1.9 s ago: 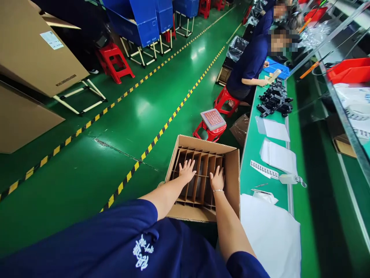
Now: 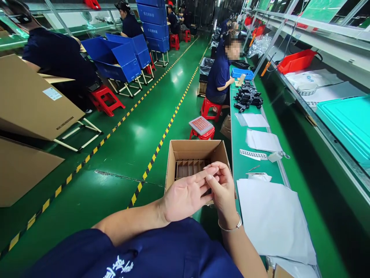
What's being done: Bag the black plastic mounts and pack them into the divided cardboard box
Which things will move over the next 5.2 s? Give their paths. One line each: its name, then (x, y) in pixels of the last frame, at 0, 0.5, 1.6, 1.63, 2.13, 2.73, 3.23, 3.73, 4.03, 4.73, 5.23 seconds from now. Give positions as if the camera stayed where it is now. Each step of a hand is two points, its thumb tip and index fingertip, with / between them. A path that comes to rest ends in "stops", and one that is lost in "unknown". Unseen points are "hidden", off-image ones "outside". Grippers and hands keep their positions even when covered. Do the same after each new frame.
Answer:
left hand: (198, 177)/(214, 166) (204, 181)/(220, 172) (202, 188)/(222, 186) (202, 189)/(222, 186) (204, 190)/(226, 189) (243, 243)/(249, 239) (222, 189)/(230, 181) (223, 191)/(230, 183) (223, 190)/(229, 183) (222, 191)/(227, 181) (175, 171)/(182, 169)
right hand: (207, 175)/(211, 167) (212, 179)/(215, 173) (217, 189)/(217, 181) (217, 190)/(217, 182) (221, 195)/(221, 182) (254, 215)/(241, 188) (242, 197)/(236, 181) (226, 189)/(228, 181) (225, 187)/(226, 180) (222, 182)/(221, 180) (176, 169)/(178, 168)

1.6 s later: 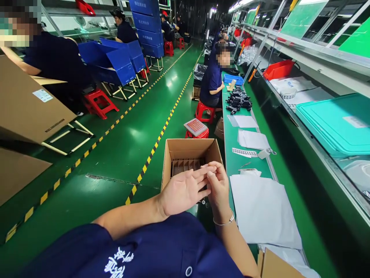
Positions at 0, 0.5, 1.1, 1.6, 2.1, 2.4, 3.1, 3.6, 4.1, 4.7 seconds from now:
open cardboard box: (191, 162) (191, 162) (191, 162) (191, 162) (191, 162) (191, 162) (191, 162) (191, 162) (191, 162) (185, 155)
left hand: (196, 170)/(213, 168) (198, 171)/(215, 169) (221, 181)/(226, 182) (213, 171)/(219, 163) (214, 173)/(219, 166) (214, 173)/(218, 166) (214, 174)/(218, 165) (172, 158)/(179, 155) (70, 127)/(83, 126) (128, 89)/(129, 84)
right hand: (208, 171)/(209, 166) (211, 175)/(212, 165) (237, 185)/(228, 168) (229, 175)/(224, 164) (216, 170)/(218, 165) (216, 169)/(216, 164) (213, 167)/(213, 166) (173, 157)/(175, 157) (76, 126)/(86, 131) (170, 122)/(177, 125)

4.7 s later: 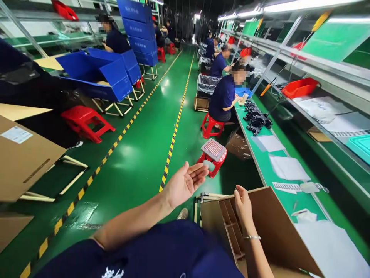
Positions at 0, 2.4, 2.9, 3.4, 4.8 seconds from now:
open cardboard box: (257, 236) (246, 227) (250, 228) (255, 230) (255, 230)
left hand: (188, 167)/(199, 168) (239, 198)/(238, 187) unknown

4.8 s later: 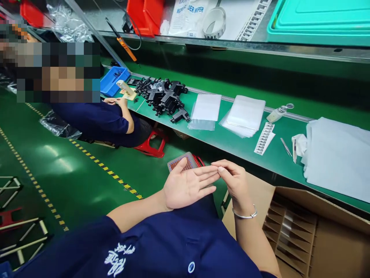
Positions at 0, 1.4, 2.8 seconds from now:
left hand: (188, 158)/(216, 168) (135, 125)/(138, 116) (109, 139)/(112, 130)
right hand: (218, 168)/(212, 166) (131, 120)/(137, 117) (105, 130)/(112, 130)

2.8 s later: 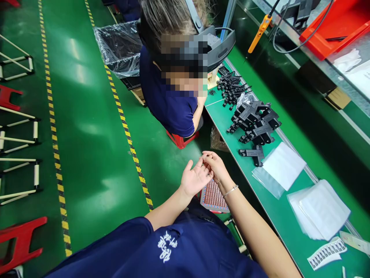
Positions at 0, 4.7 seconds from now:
left hand: (193, 160)/(204, 153) (266, 171)/(279, 176)

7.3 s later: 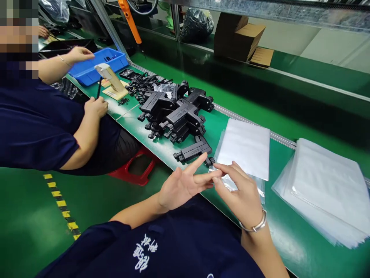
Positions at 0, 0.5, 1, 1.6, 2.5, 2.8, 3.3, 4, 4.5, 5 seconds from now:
left hand: (184, 163)/(208, 154) (188, 158)/(215, 160) (192, 159)/(217, 161) (193, 162)/(219, 167) (196, 167)/(223, 162) (199, 169)/(223, 163) (199, 168)/(227, 164) (199, 168)/(224, 164) (201, 169)/(228, 166) (202, 170)/(228, 167)
right hand: (219, 177)/(213, 168) (223, 183)/(216, 177) (231, 185)/(220, 175) (224, 173)/(218, 166) (237, 179)/(229, 171) (238, 180)/(230, 173) (239, 180)/(232, 174) (236, 181)/(231, 174) stops

